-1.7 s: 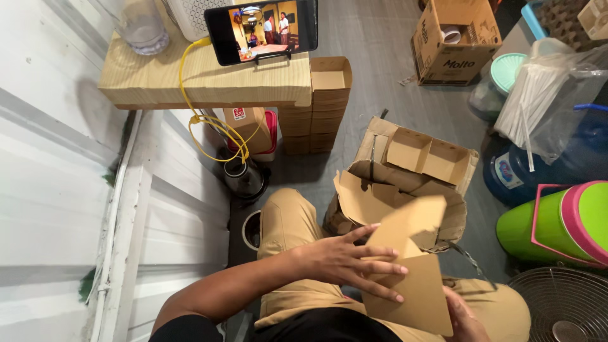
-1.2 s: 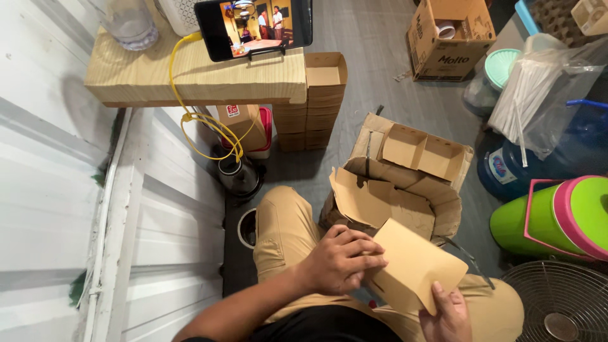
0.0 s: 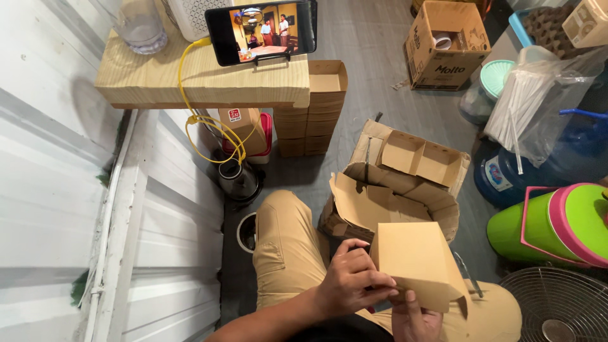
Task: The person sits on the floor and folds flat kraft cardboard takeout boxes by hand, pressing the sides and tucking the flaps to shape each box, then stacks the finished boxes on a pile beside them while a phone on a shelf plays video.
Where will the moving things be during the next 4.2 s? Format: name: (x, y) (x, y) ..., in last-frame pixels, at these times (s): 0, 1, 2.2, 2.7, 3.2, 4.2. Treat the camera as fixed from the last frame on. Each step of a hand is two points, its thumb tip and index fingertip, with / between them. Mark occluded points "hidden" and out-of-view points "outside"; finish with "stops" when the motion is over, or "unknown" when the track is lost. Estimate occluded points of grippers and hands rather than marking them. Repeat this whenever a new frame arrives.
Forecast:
kraft cardboard takeout box: (418, 266) (433, 275) (430, 274) (365, 270) (371, 269) (376, 271)
left hand: (392, 293)/(389, 284) (391, 291)/(383, 286) (389, 299)/(382, 245) (362, 298)/(353, 278) (357, 320)/(364, 309) (355, 315)/(360, 305)
right hand: (410, 292)/(415, 271) (407, 296)/(426, 270) (397, 295)/(402, 277) (378, 308)/(366, 300) (374, 307)/(363, 309) (371, 307)/(365, 297)

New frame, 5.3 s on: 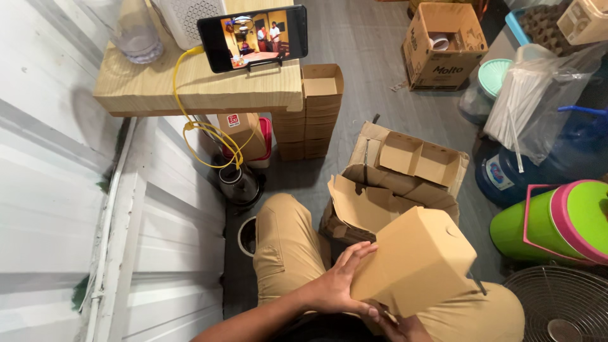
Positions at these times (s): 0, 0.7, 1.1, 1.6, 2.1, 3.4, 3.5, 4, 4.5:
kraft cardboard takeout box: (413, 264) (422, 280) (416, 264) (405, 266) (405, 275) (398, 293) (400, 289) (392, 263) (365, 291)
left hand: (373, 318)/(375, 246) (380, 302)/(394, 268) (372, 308)/(375, 297) (374, 296)/(363, 286) (371, 285)/(360, 282) (376, 322)/(383, 255) (375, 328)/(385, 255) (386, 317)/(362, 244) (352, 330)/(358, 241)
right hand: (372, 312)/(381, 279) (412, 294)/(416, 278) (412, 282)/(415, 265) (392, 296)/(397, 278) (388, 292)/(392, 277) (378, 311)/(387, 278) (378, 314)/(390, 277) (393, 302)/(396, 276) (372, 313)/(372, 288)

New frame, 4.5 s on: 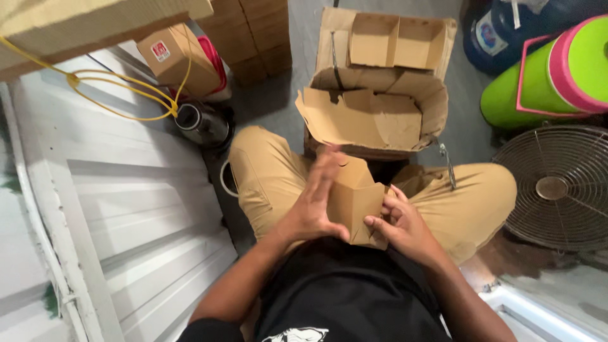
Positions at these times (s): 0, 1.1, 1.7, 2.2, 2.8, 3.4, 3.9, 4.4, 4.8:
kraft cardboard takeout box: (359, 201) (354, 203) (361, 216) (363, 215) (364, 212) (358, 204) (358, 201) (371, 189) (364, 190)
left hand: (352, 241)/(342, 156) (353, 226)/(347, 188) (358, 211)/(346, 189) (356, 225)/(365, 200) (362, 228)/(358, 196) (356, 229)/(361, 211) (346, 223)/(354, 204) (363, 237)/(362, 230) (363, 236)/(355, 220)
right hand: (370, 217)/(366, 194) (371, 234)/(366, 195) (370, 227)/(367, 226) (369, 225)/(367, 231) (368, 225)/(366, 229) (366, 218)/(360, 216) (361, 218)/(356, 215) (361, 236)/(361, 235) (363, 239)/(369, 235)

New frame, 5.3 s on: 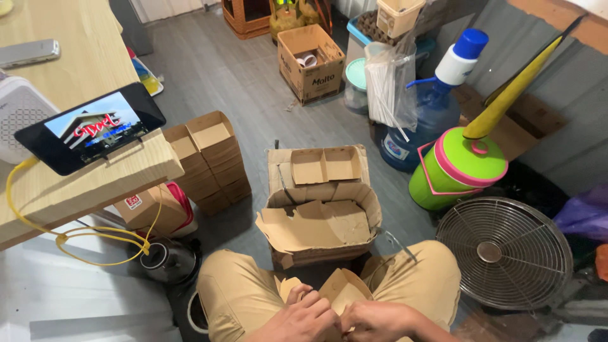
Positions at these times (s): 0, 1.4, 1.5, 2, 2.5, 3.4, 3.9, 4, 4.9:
kraft cardboard takeout box: (333, 293) (345, 289) (341, 289) (345, 292) (343, 294) (341, 297) (344, 289) (338, 289) (393, 276)
left hand: (322, 325)/(327, 319) (340, 331)/(335, 332) (339, 330)/(334, 329) (329, 329)/(331, 328) (329, 333)/(326, 319) (337, 327)/(318, 273) (329, 310)/(313, 268) (330, 327)/(335, 296) (324, 294)/(325, 276)
right hand: (352, 341)/(354, 337) (355, 334)/(351, 325) (348, 333)/(349, 322) (348, 338)/(343, 330) (346, 338)/(339, 331) (346, 331)/(346, 327) (340, 312)/(323, 282) (376, 279)/(340, 273) (375, 270)/(370, 256)

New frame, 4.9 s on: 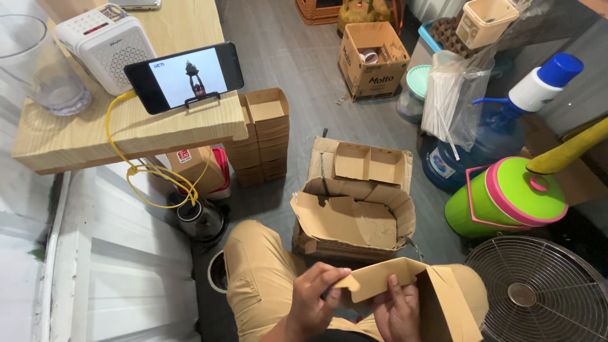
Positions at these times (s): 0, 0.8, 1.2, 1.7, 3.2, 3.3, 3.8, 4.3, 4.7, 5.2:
kraft cardboard takeout box: (413, 290) (386, 260) (384, 263) (386, 283) (342, 295) (344, 297) (347, 301) (346, 304) stops
left hand: (341, 287)/(346, 270) (345, 276)/(337, 274) (350, 285)/(341, 285) (353, 302)/(344, 298) (334, 319)/(326, 298) (332, 325)/(337, 302) (331, 330)/(335, 322) (338, 331)/(338, 319) (333, 329)/(337, 319) (334, 337)/(332, 330)
right hand: (393, 279)/(391, 264) (369, 288)/(373, 271) (368, 293)/(368, 278) (374, 310)/(369, 295) (347, 324)/(342, 323) (346, 326)/(341, 323) (348, 312)/(341, 316) (347, 318)/(344, 327) (347, 312)/(345, 324) (348, 321)/(346, 332)

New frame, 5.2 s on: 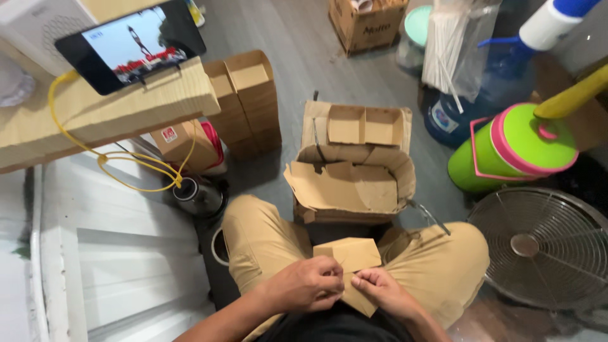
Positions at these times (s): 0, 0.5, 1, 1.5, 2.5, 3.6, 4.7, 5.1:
kraft cardboard takeout box: (350, 270) (354, 271) (360, 277) (365, 255) (359, 203) (361, 145) (366, 242) (369, 138)
short stack of nested kraft boxes: (365, 126) (365, 126) (365, 126) (365, 126) (365, 126) (363, 142) (366, 217) (370, 138)
left hand: (337, 300)/(335, 293) (343, 302)/(343, 295) (348, 304)/(357, 246) (367, 309)/(354, 240) (324, 227)/(311, 201) (338, 137)/(320, 111) (320, 232)/(314, 196) (334, 127)/(329, 107)
right hand: (353, 281)/(352, 291) (357, 288)/(356, 294) (358, 288)/(352, 298) (375, 261)/(364, 248) (370, 213)/(376, 193) (394, 138)/(404, 139) (406, 236)/(411, 219) (405, 131)/(408, 120)

